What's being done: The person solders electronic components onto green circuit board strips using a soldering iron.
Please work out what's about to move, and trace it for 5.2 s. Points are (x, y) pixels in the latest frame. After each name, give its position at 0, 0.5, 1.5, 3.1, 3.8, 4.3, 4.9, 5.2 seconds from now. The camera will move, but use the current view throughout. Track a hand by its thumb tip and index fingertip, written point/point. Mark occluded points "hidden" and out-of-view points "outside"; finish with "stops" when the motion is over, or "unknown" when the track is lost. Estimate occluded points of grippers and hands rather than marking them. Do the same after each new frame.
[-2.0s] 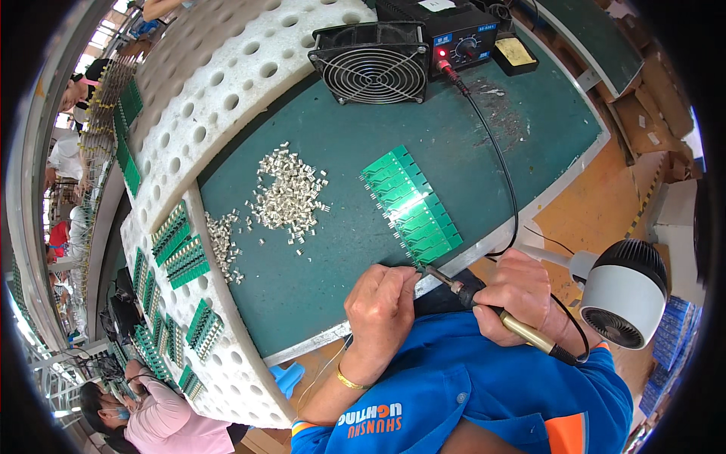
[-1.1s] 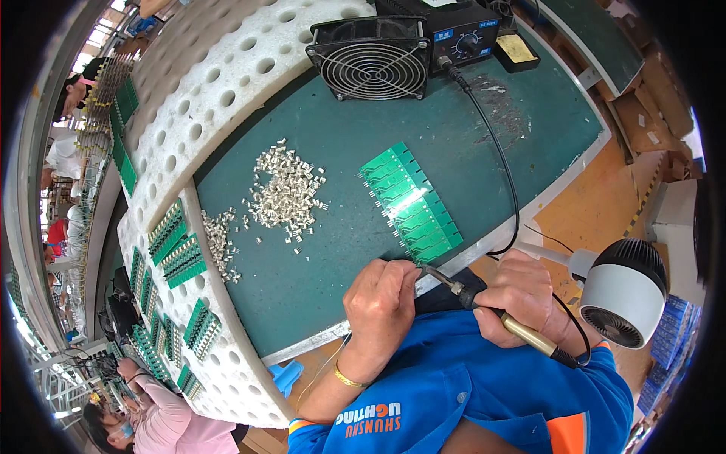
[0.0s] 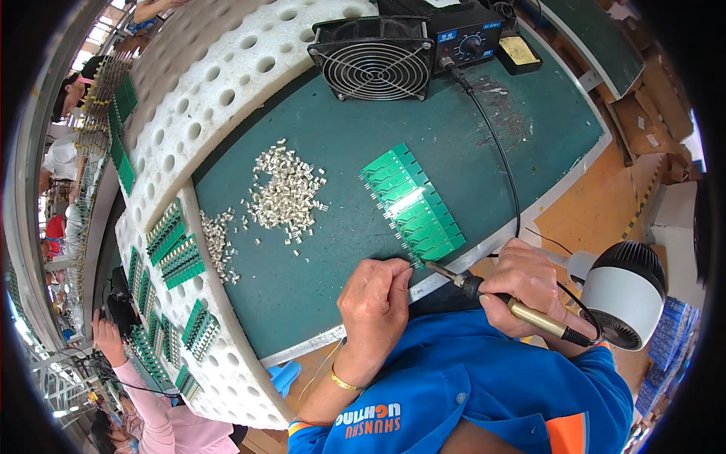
soldering iron with gold and black handle: (501, 299) (498, 300) (498, 301) (500, 299) (504, 301) (517, 293) (573, 52) (551, 43)
left hand: (402, 269)/(402, 268) (404, 270)/(403, 269) (399, 273)/(395, 267) (406, 272)/(402, 264) (406, 274)/(404, 267) (403, 269)/(401, 267) (400, 275)/(391, 279) (398, 274)/(395, 277)
right hand: (480, 294)/(489, 290) (478, 296)/(486, 292) (480, 297)/(489, 293) (481, 296)/(489, 292) (487, 298)/(494, 295) (498, 284)/(507, 282) (553, 33)/(560, 29) (532, 27)/(533, 19)

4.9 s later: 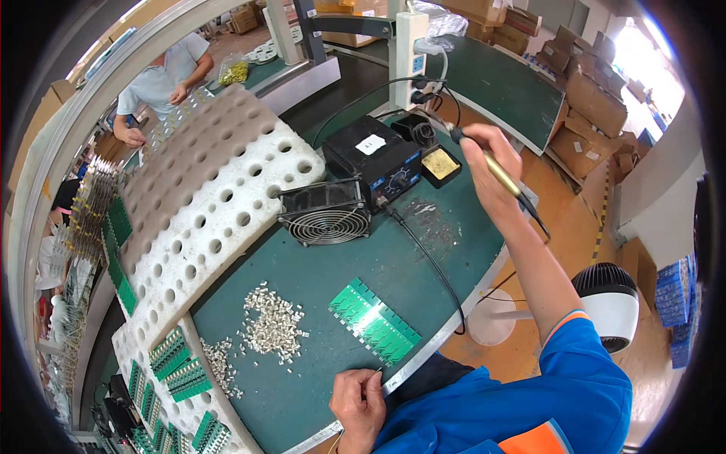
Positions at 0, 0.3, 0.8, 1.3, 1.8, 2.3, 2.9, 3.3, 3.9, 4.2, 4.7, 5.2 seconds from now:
soldering iron with gold and black handle: (481, 152) (464, 149) (471, 349) (465, 357) (462, 362) (465, 365) (461, 369) (471, 360) (432, 343) (437, 338) (467, 349) (474, 339)
thin silver solder wire: (335, 443) (333, 448) (328, 449) (330, 449) (331, 449) (330, 449) (330, 449) (331, 449) outside hidden hidden hidden
left hand: (377, 373)/(371, 377) (376, 372)/(373, 375) (380, 369)/(375, 368) (395, 367)/(381, 357) (394, 365)/(381, 357) (393, 367)/(381, 358) (393, 366)/(381, 359) (392, 366)/(381, 359) (374, 367)/(372, 357) (373, 352)/(375, 345) (378, 348)/(378, 347) (377, 342)/(377, 341)
right hand: (462, 143)/(468, 136) (446, 142)/(447, 132) (464, 348)/(460, 345) (454, 362)/(449, 356) (449, 367)/(444, 363) (452, 369)/(446, 366) (446, 370)/(441, 370) (459, 364)/(452, 361) (427, 375)/(412, 342) (440, 369)/(422, 335) (459, 356)/(452, 347) (477, 338)/(464, 333)

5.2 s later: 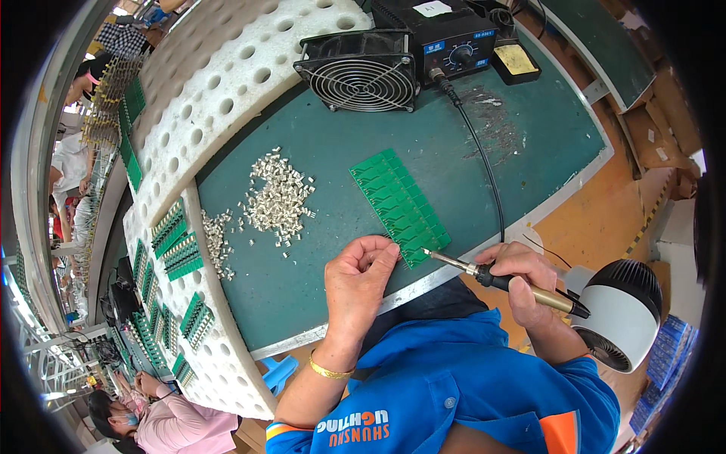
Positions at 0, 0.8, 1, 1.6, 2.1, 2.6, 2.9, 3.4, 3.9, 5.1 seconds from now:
soldering iron with gold and black handle: (504, 281) (494, 295) (494, 296) (491, 298) (501, 299) (490, 291) (475, 284) (463, 288) (462, 287) (445, 303)
green circuit board strip: (400, 207) (399, 212) (399, 213) (400, 212) (398, 214) (395, 217) (393, 225) (395, 225) (397, 225) (402, 224)
left hand: (392, 245)/(393, 243) (385, 248)/(386, 247) (385, 247)/(386, 247) (384, 247)/(386, 248) (384, 248)/(386, 249) (376, 253)/(378, 252) (364, 260)/(367, 259) stops
right hand: (508, 282)/(495, 268) (485, 296)/(479, 283) (484, 295)/(478, 283) (477, 302)/(474, 289) (487, 302)/(484, 292) (478, 297)/(481, 286) (463, 300)/(464, 285) (453, 302)/(452, 289) (453, 303)/(451, 289) (437, 311)/(431, 306)

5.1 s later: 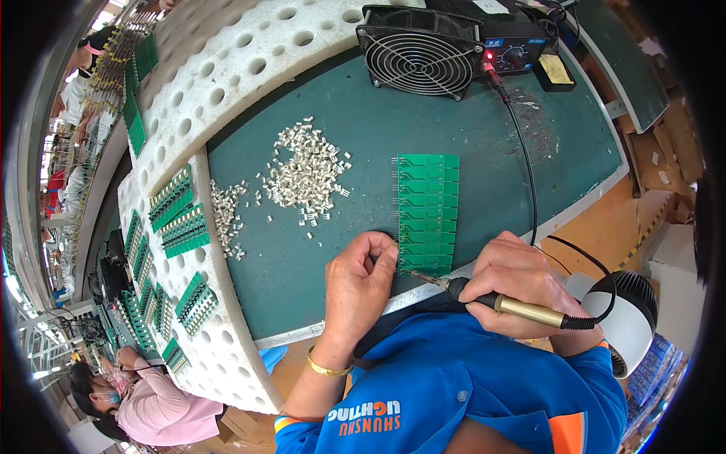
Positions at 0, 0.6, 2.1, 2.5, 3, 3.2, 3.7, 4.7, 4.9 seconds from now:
soldering iron with gold and black handle: (483, 296) (508, 285) (452, 217) (422, 216) (414, 217) (415, 216) (414, 218) (439, 236) (445, 268)
green circuit board strip: (428, 213) (420, 215) (384, 214) (345, 218) (342, 220) (344, 216) (348, 217) (369, 233) (374, 235)
left hand: (394, 246)/(392, 248) (392, 246)/(392, 247) (354, 255)/(360, 251) (324, 266)/(329, 256) (326, 263)/(328, 253) (329, 261)/(330, 253) (337, 260)/(335, 254) (354, 270)/(357, 252) (355, 274)/(359, 256)
right hand: (472, 304)/(472, 298) (498, 294)/(501, 282) (422, 259)/(424, 241) (394, 261)/(392, 250) (392, 254)/(388, 248) (393, 251)/(391, 246) (396, 247)/(390, 246) (416, 265)/(414, 263) (446, 321)/(432, 281)

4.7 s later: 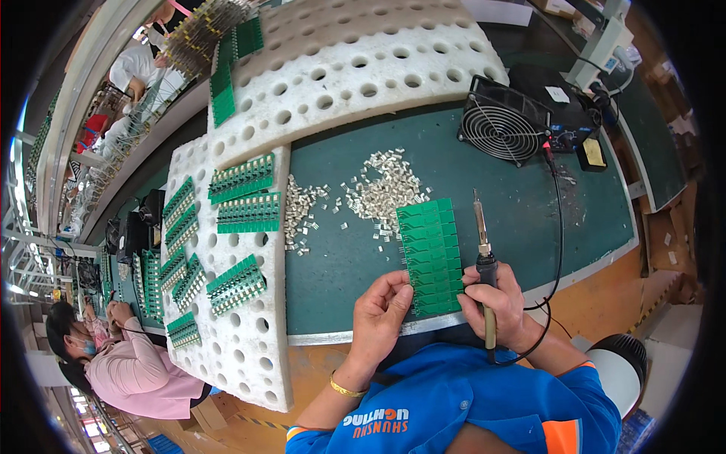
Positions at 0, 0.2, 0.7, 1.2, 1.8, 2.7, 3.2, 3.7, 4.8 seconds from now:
soldering iron with gold and black handle: (487, 270) (493, 292) (490, 303) (488, 297) (509, 298) (512, 276) stops
green circuit board strip: (430, 258) (432, 261) (438, 269) (440, 270) (437, 269) (432, 266) (432, 266) (425, 262) (222, 97)
left hand: (408, 287)/(412, 273) (409, 291)/(414, 277) (410, 295)/(416, 283) (409, 297)/(416, 284) (408, 295)/(413, 283) (404, 291)/(410, 279) (405, 293)/(409, 280) (401, 289)/(406, 277) (210, 115)/(212, 112)
right hand: (460, 293)/(467, 286) (487, 336)/(482, 301) (501, 319)/(487, 302) (499, 314)/(485, 297) (525, 309)/(506, 295) (528, 305)/(514, 274) stops

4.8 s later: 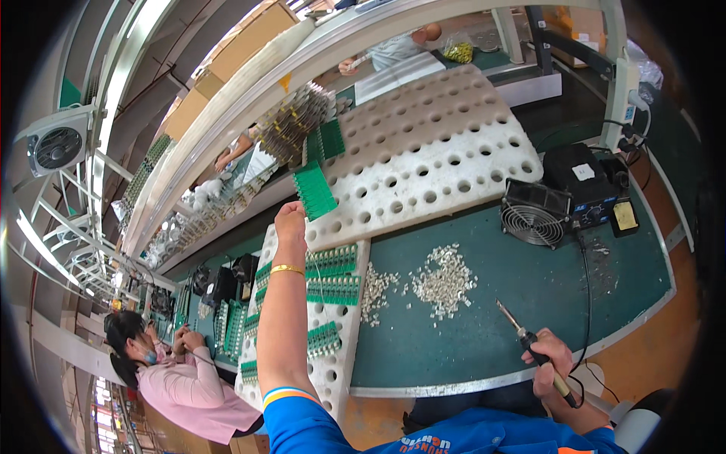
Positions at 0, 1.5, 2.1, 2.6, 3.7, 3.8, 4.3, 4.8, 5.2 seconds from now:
soldering iron with gold and black handle: (535, 348) (563, 329) (526, 350) (529, 355) (532, 360) (536, 357) (542, 341) (556, 340) (553, 336)
green circuit board strip: (251, 371) (263, 368) (257, 373) (247, 367) (340, 364) (384, 369) (490, 333) (510, 329) (509, 329)
left hand: (304, 203)/(306, 201) (241, 372)/(242, 380) (239, 374)/(232, 381) (223, 369)/(219, 376) (289, 353)/(281, 350) (333, 361)/(324, 356) (461, 333)/(451, 331) (481, 317)/(477, 314) (478, 316)/(474, 314)
right hand: (543, 371)/(535, 347) (575, 344)/(566, 315) (533, 377)/(527, 348) (534, 375)/(526, 349) (534, 380)/(528, 358) (537, 379)/(531, 357) (532, 367)/(534, 349) (534, 358)/(539, 347) (529, 358)/(536, 343)

